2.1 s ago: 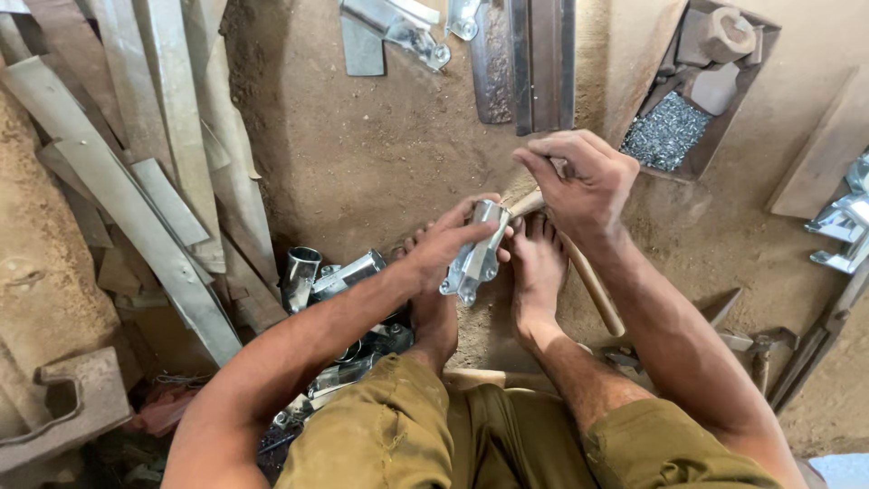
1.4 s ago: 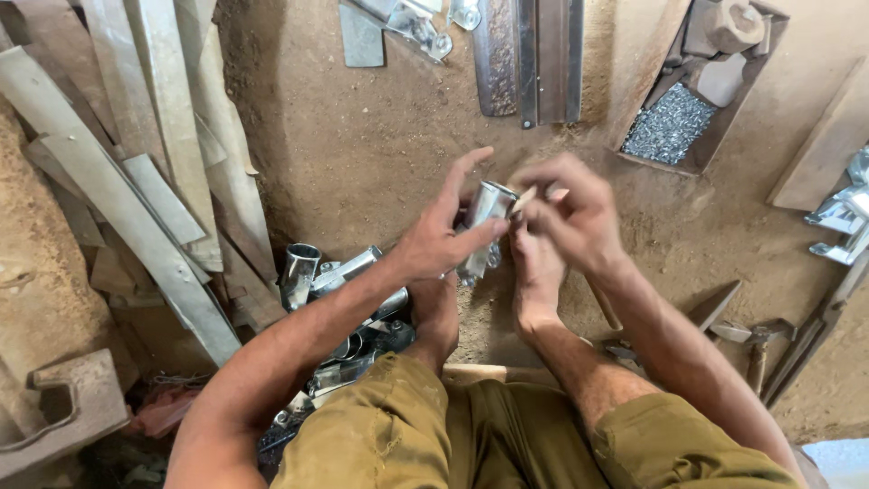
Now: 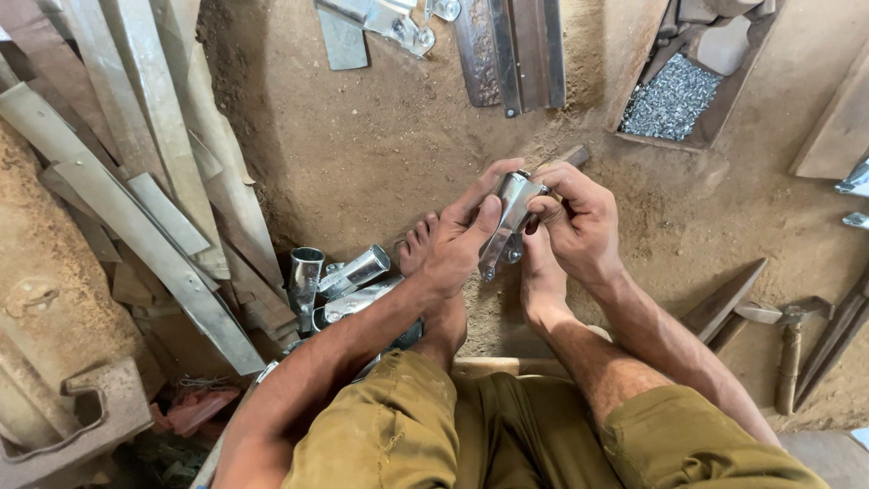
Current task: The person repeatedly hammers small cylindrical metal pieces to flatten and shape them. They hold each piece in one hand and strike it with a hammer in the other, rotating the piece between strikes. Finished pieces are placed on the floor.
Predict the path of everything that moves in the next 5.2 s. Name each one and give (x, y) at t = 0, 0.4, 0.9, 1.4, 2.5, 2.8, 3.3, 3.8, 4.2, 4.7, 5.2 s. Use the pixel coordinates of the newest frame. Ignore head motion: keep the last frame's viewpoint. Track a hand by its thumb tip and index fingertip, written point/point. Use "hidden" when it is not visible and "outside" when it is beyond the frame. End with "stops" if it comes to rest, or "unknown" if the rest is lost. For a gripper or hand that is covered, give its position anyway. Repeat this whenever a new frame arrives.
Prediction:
wooden-handled hammer: (570, 163) (570, 163) (567, 207) (618, 187) (644, 246) (636, 206) (627, 155) (592, 175) (622, 189) (673, 191) (602, 213)
shiny cylindrical metal socket: (508, 220) (508, 217) (489, 181) (495, 149) (495, 145) (496, 137) (498, 135) (498, 141) (497, 142) (502, 139) (505, 134)
left hand: (493, 201)/(513, 167) (516, 227)/(516, 167) (497, 189)/(492, 132) (503, 155)/(493, 96) (505, 148)/(496, 89) (507, 144)/(499, 86) (511, 145)/(501, 84) (507, 152)/(501, 91) (505, 151)/(498, 93) (518, 142)/(508, 78) (517, 143)/(505, 75)
right hand: (528, 197)/(530, 195) (531, 198)/(533, 196) (579, 248)/(594, 236) (651, 265)/(655, 264) (636, 240)/(649, 242) (641, 246)/(673, 248) (636, 243)/(642, 239) (621, 239)/(631, 244) (535, 218)/(548, 216) (538, 220)/(546, 213) (617, 248)/(637, 251)

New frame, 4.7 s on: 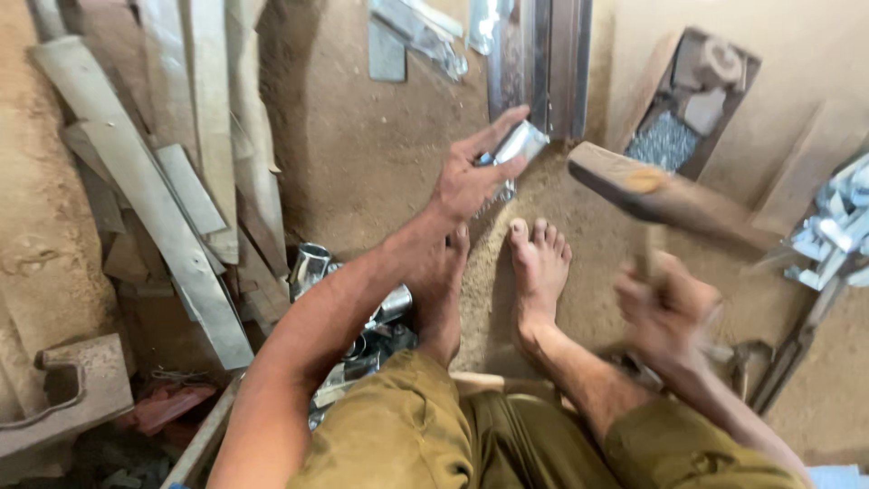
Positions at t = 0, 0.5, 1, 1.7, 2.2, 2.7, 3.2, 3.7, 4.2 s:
wooden-handled hammer: (652, 220) (597, 229) (581, 260) (581, 260) (581, 260) (581, 260) (583, 252) (585, 245) (623, 209)
shiny cylindrical metal socket: (516, 153) (517, 150) (490, 183) (475, 182) (485, 201) (483, 200) (491, 196) (487, 146) (491, 155)
left hand: (529, 159)/(529, 100) (528, 159)/(522, 99) (481, 207)/(481, 142) (469, 200)/(484, 144) (478, 203)/(502, 171) (484, 202)/(509, 169) (508, 217)/(514, 176) (494, 150)/(496, 133) (505, 165)/(503, 143)
right hand: (525, 242)/(532, 236) (600, 269)/(617, 274) (649, 166)/(652, 153) (542, 131)/(544, 128) (524, 189)/(521, 174) (494, 185)/(497, 162) (529, 218)/(540, 189) (597, 299)/(605, 280) (626, 266)/(627, 257)

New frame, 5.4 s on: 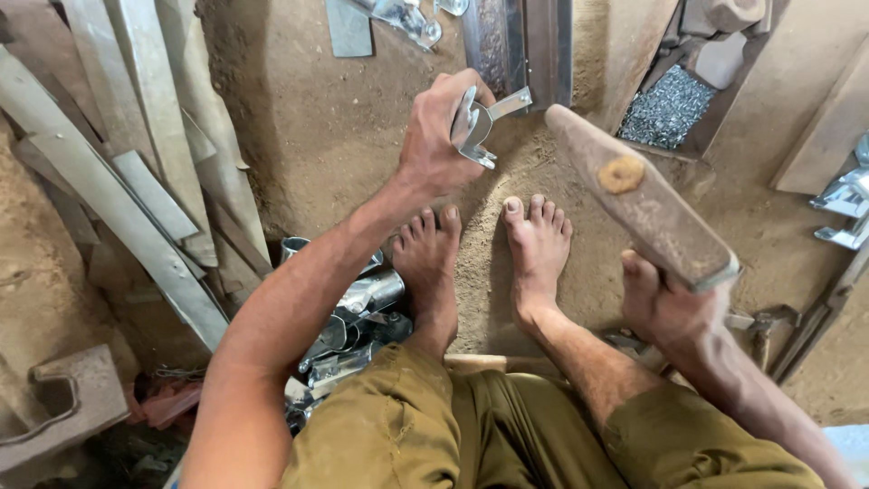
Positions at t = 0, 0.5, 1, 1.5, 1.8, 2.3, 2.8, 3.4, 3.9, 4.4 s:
wooden-handled hammer: (644, 206) (690, 240) (603, 212) (636, 157) (642, 150) (604, 124) (649, 117) (596, 108) (626, 125) (592, 148)
shiny cylindrical metal socket: (477, 128) (474, 115) (466, 110) (497, 74) (503, 74) (505, 73) (507, 74) (506, 71) (495, 109) (490, 102)
left hand: (479, 124)/(478, 111) (478, 127)/(479, 105) (474, 143)/(479, 74) (514, 109)/(512, 33) (513, 103)/(516, 38) (515, 95)/(521, 35) (517, 96)/(521, 34) (526, 91)/(524, 29) (498, 147)/(497, 68) (480, 143)/(486, 65)
right hand: (617, 217)/(629, 203) (535, 214)/(540, 204) (600, 252)/(619, 256) (633, 240)/(656, 202) (645, 238)/(674, 175) (640, 212)/(650, 151) (659, 203)/(685, 141) (645, 198)/(655, 141) (642, 216)/(665, 165) (613, 201)/(625, 145)

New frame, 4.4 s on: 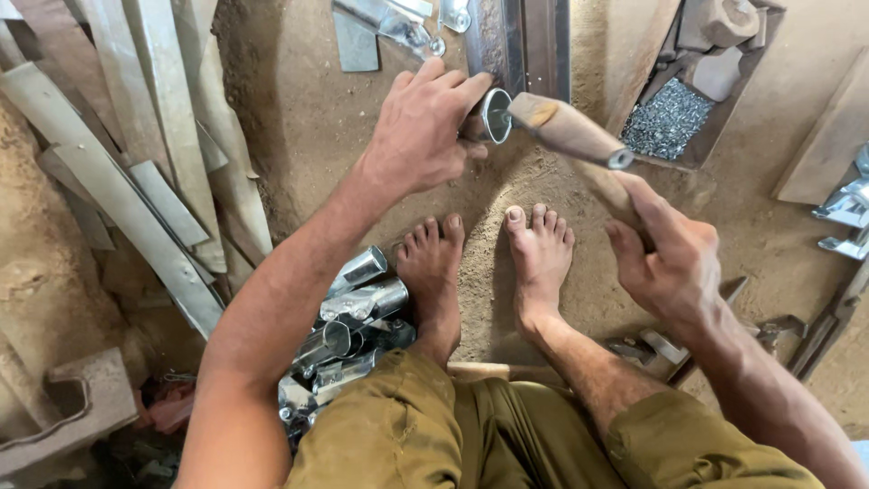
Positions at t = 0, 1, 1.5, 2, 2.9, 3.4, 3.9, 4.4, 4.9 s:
wooden-handled hammer: (587, 160) (658, 123) (636, 99) (598, 102) (634, 150) (606, 144) (563, 158) (628, 216) (543, 169)
shiny cylindrical metal socket: (490, 117) (512, 89) (510, 85) (510, 84) (490, 178) (495, 158) (495, 160) (489, 123) hidden
shiny cylindrical metal socket: (388, 22) (388, 22) (388, 22) (388, 22) (388, 22) (388, 22) (388, 22) (388, 22) (387, 42)
left hand: (481, 156)/(486, 81) (528, 126)/(528, 60) (526, 125)/(528, 60) (526, 118)/(528, 57) (487, 165)/(508, 142) (484, 129)/(515, 129) (495, 130)/(514, 121) (500, 114)/(485, 70) (355, 64)/(368, 9)
right hand: (611, 212)/(621, 157) (665, 214)/(684, 170) (659, 175)/(678, 121) (647, 184)/(655, 134) (648, 225)/(656, 192) (613, 215)/(627, 174) (597, 226)/(608, 179) (616, 254)/(636, 231) (629, 130)/(641, 114)

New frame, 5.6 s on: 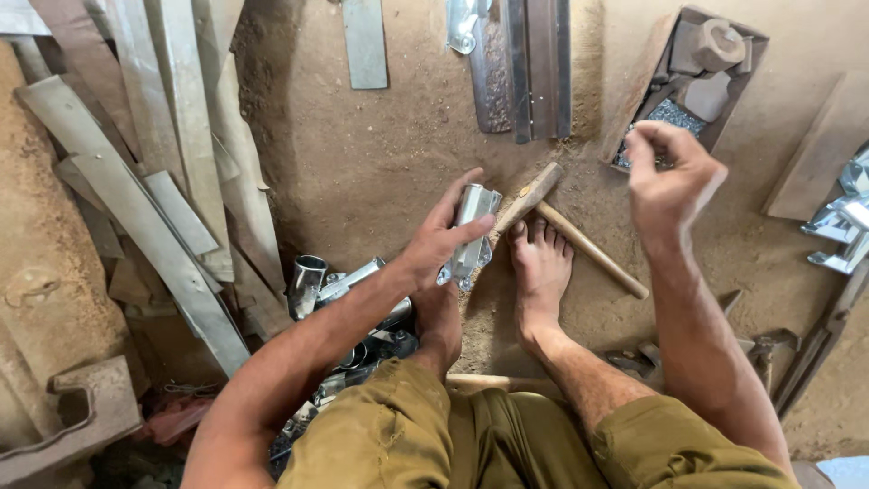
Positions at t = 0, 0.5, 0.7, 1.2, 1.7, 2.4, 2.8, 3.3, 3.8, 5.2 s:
wooden-handled hammer: (559, 223) (559, 223) (559, 223) (559, 223) (559, 223) (559, 223) (551, 222) (606, 225) (630, 266) (810, 325)
shiny cylindrical metal socket: (471, 234) (474, 230) (488, 233) (500, 248) (509, 236) (505, 235) (496, 198) (498, 170) (498, 167) (500, 157)
left hand: (487, 222)/(480, 174) (492, 231)/(482, 172) (504, 243)/(488, 165) (473, 210)/(512, 197) (500, 228)/(513, 186) (511, 249)/(509, 186) (502, 211)/(494, 154) (507, 181)/(495, 120) (506, 177)/(497, 119) (515, 163)/(508, 103)
right hand: (635, 132)/(632, 123) (525, 140)/(535, 131) (519, 181)/(521, 165) (526, 243)/(528, 229) (526, 228)/(531, 218) (519, 228)/(527, 213) (577, 258)/(595, 241) (517, 242)/(522, 236) (517, 235)/(526, 237) (531, 234)/(535, 222)

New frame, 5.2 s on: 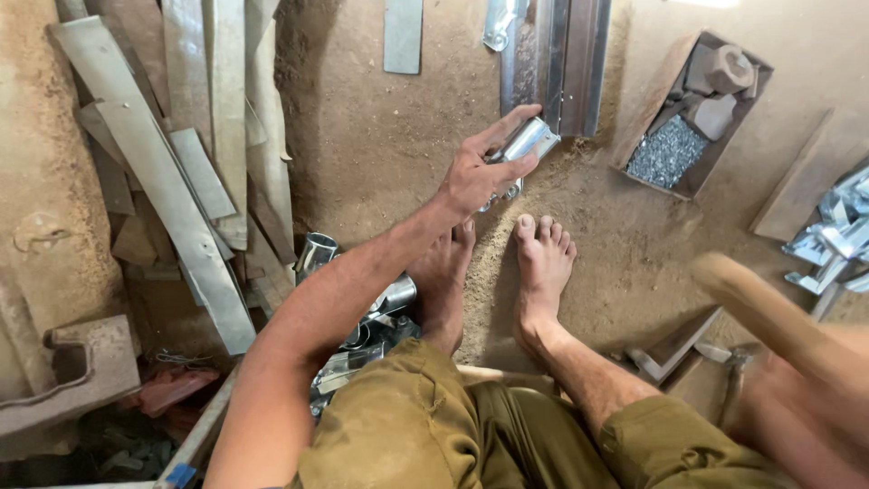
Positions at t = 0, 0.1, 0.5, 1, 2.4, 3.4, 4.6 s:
wooden-handled hammer: (794, 333) (654, 228) (573, 255) (573, 255) (573, 255) (626, 206) (643, 238)
shiny cylindrical metal socket: (521, 153) (519, 152) (497, 177) (489, 173) (492, 190) (497, 149) (500, 146)
left hand: (534, 161)/(532, 103) (535, 159)/(535, 100) (509, 196)/(490, 144) (500, 187)/(505, 131) (501, 189)/(516, 166) (507, 157)/(506, 137) (501, 148)/(505, 133)
right hand: (534, 236)/(537, 225) (552, 235)/(560, 227) (633, 250)/(635, 239) (653, 158)/(660, 164) (506, 161)/(499, 157) (625, 279)/(628, 273) (537, 226)/(552, 226)

